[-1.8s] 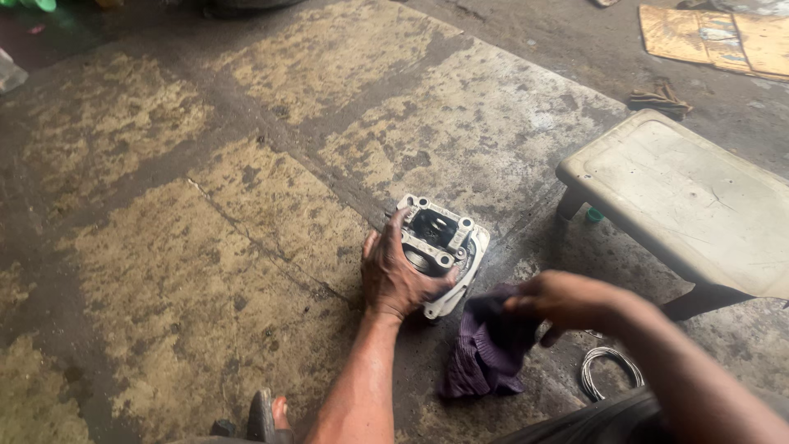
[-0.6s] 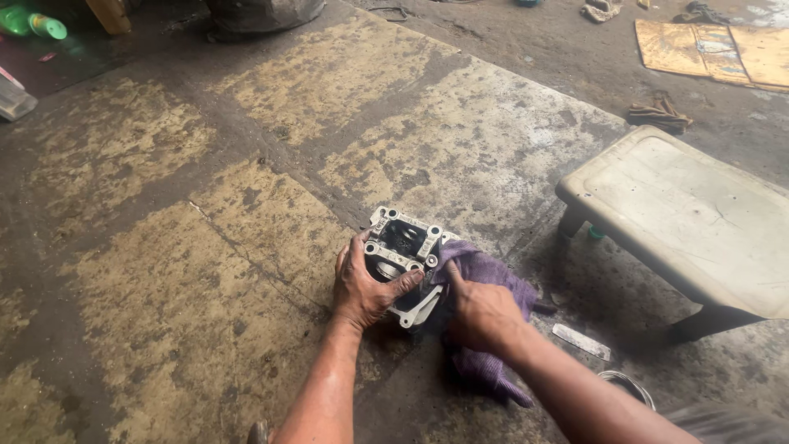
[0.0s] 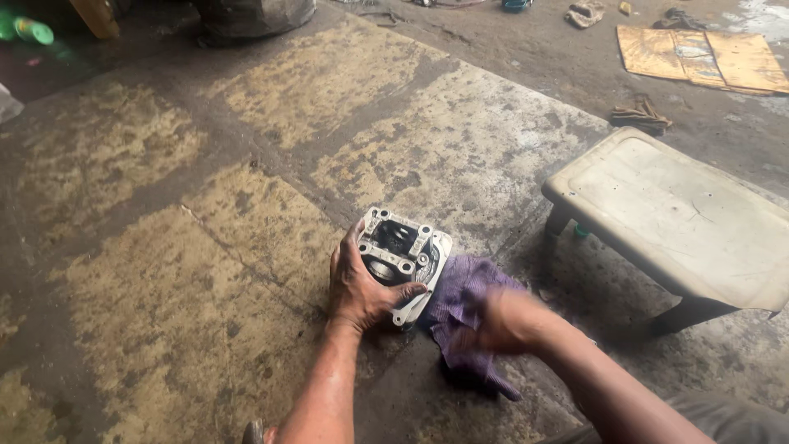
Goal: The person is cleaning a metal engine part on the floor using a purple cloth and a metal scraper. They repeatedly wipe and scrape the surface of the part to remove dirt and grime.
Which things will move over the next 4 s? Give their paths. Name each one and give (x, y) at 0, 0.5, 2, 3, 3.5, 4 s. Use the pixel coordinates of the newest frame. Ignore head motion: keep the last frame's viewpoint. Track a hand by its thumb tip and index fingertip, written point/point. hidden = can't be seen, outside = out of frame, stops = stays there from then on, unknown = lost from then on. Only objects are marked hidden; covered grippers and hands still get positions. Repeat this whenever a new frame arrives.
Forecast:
purple cloth: (471, 318) (443, 382) stops
left hand: (425, 288)/(358, 219) (429, 287)/(360, 220) (419, 278)/(369, 222) (428, 264)/(369, 227) (421, 265)/(388, 230) (424, 262)/(388, 230)
right hand: (454, 347)/(454, 303) (480, 295)/(491, 272) (452, 255)/(457, 279) (441, 261)/(446, 263) (440, 260)/(446, 263) (438, 261)/(441, 259)

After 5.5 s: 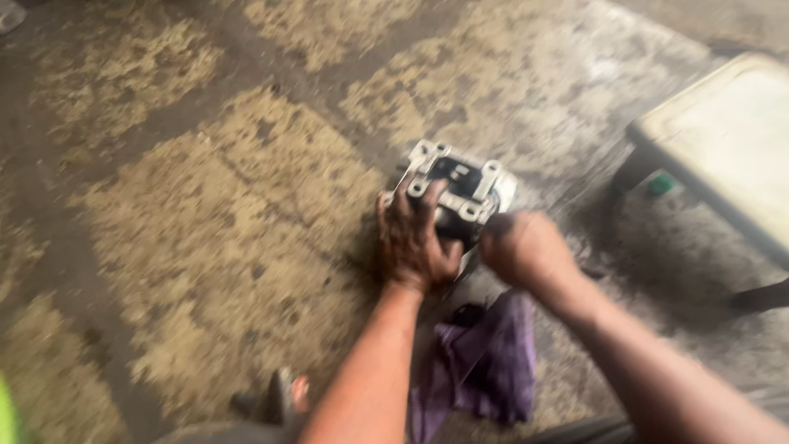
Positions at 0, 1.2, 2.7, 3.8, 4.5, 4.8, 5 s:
flat metal scraper: (493, 226) (500, 204) (509, 223) (516, 197) (512, 204) (505, 210) (500, 214)
left hand: (454, 239)/(439, 178) (441, 244)/(435, 180) (457, 247)/(441, 183) (459, 238)/(435, 173) (473, 222)/(422, 152) (472, 221)/(417, 156) (471, 224)/(417, 156)
right hand: (494, 223)/(501, 236) (499, 211)/(499, 225) (517, 223)/(517, 237) (526, 195)/(530, 188) (511, 201)/(520, 200) (507, 207)/(525, 229) (494, 215)/(516, 228)

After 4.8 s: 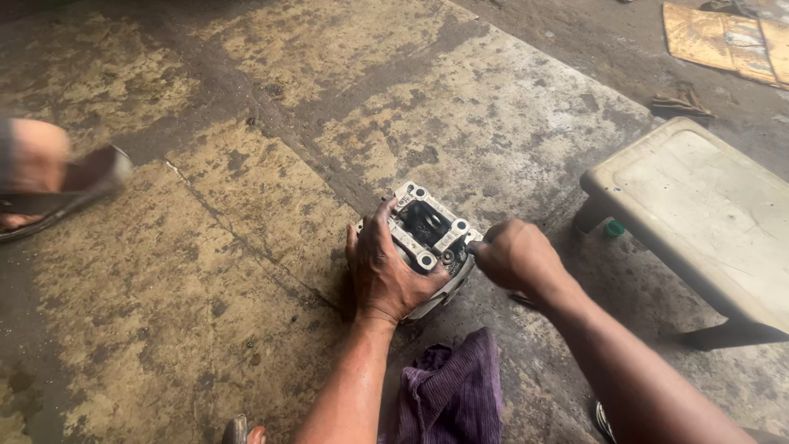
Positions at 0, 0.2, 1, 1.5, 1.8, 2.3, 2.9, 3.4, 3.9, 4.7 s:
flat metal scraper: (476, 248) (471, 251) (475, 254) (480, 249) (503, 249) (501, 221) (486, 228) (484, 225) (484, 226) (485, 218)
left hand: (444, 260)/(389, 196) (443, 264)/(390, 197) (443, 263)/(388, 200) (443, 265)/(390, 200) (444, 263)/(391, 197) (445, 264)/(388, 200) (448, 257)/(383, 206) (453, 251)/(382, 203) stops
right hand: (478, 245)/(496, 267) (466, 253)/(488, 265) (475, 249)/(478, 263) (495, 259)/(491, 263) (504, 256)/(503, 258) (514, 233)/(504, 238) (498, 228)/(491, 234) (489, 230)/(485, 243) (489, 227)/(481, 239) (486, 224)/(482, 236)

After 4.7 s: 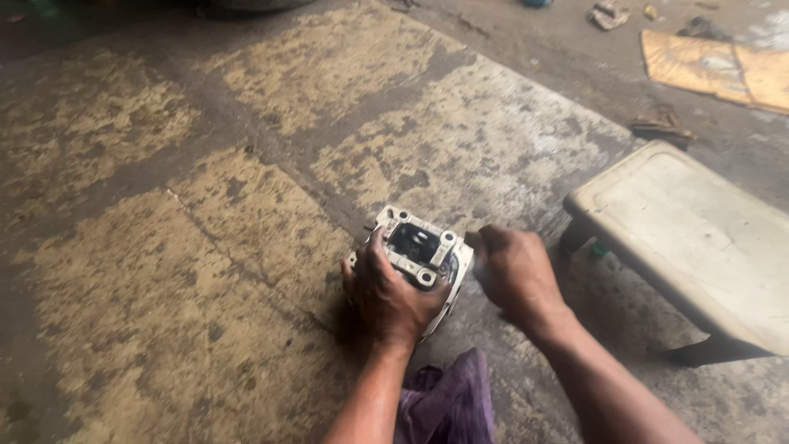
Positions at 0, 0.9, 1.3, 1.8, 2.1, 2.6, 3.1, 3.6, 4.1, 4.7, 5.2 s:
silver metal engine part: (415, 264) (416, 262) (416, 269) (420, 291) stops
flat metal scraper: (473, 242) (463, 257) (486, 247) (487, 272) (473, 279) (497, 244) (491, 241) (493, 240) (500, 233) (508, 249) (497, 257)
left hand: (449, 272)/(376, 229) (452, 273)/(380, 226) (446, 276)/(378, 229) (447, 306)/(381, 249) (446, 307)/(379, 249) (449, 308)/(379, 251) (448, 307)/(378, 250) stops
right hand: (474, 247)/(472, 258) (474, 253)/(475, 273) (494, 247)/(485, 249) (491, 273)/(495, 266) (486, 261)/(488, 268) (492, 248)/(492, 243) (491, 245)/(485, 240) (487, 249)/(490, 240) (489, 239)/(484, 235) (502, 247)/(501, 246) (501, 243)/(504, 242)

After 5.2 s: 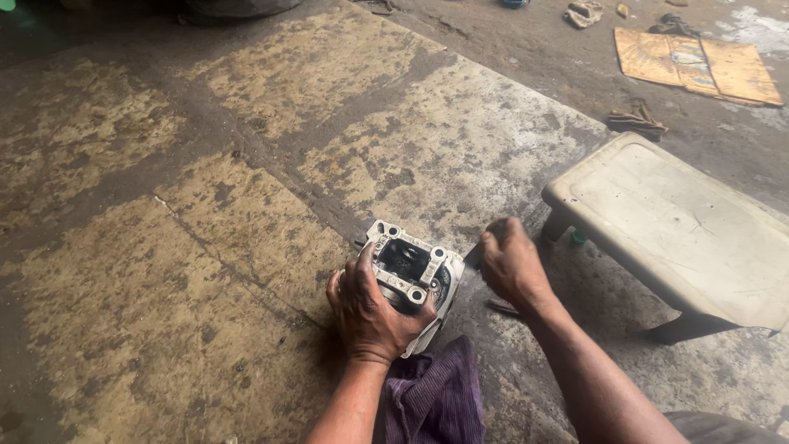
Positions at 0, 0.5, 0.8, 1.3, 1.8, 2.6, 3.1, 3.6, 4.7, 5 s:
flat metal scraper: (482, 247) (494, 224) (483, 228) (475, 238) (465, 254) (460, 271) (457, 270) stops
right hand: (485, 233)/(488, 232) (495, 222)/(499, 209) (484, 222)/(490, 219) (479, 230)/(484, 217) (471, 248)/(477, 243) (463, 264)/(469, 270) (462, 259)/(459, 271) (461, 261)/(460, 272) (462, 255)/(471, 265) (463, 253)/(465, 270)

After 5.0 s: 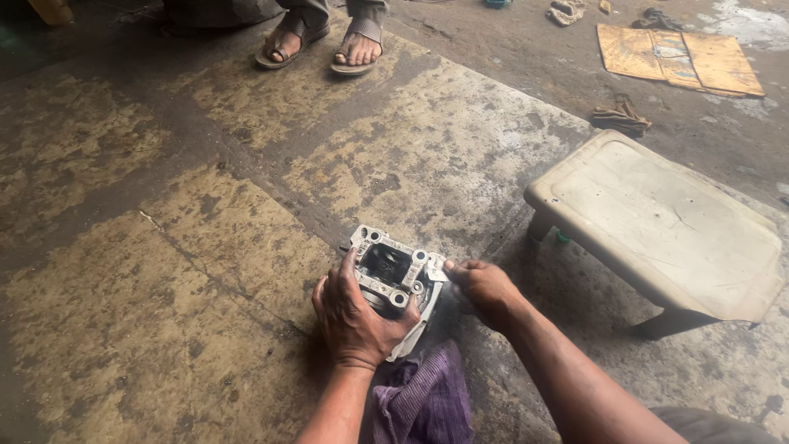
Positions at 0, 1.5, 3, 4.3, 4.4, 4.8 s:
flat metal scraper: (439, 273) (452, 260) (435, 274) stops
right hand: (446, 261)/(449, 279) (460, 250)/(457, 257) (446, 272)/(448, 278) (439, 286)/(443, 291) (441, 272)/(445, 291) (448, 285)/(451, 287)

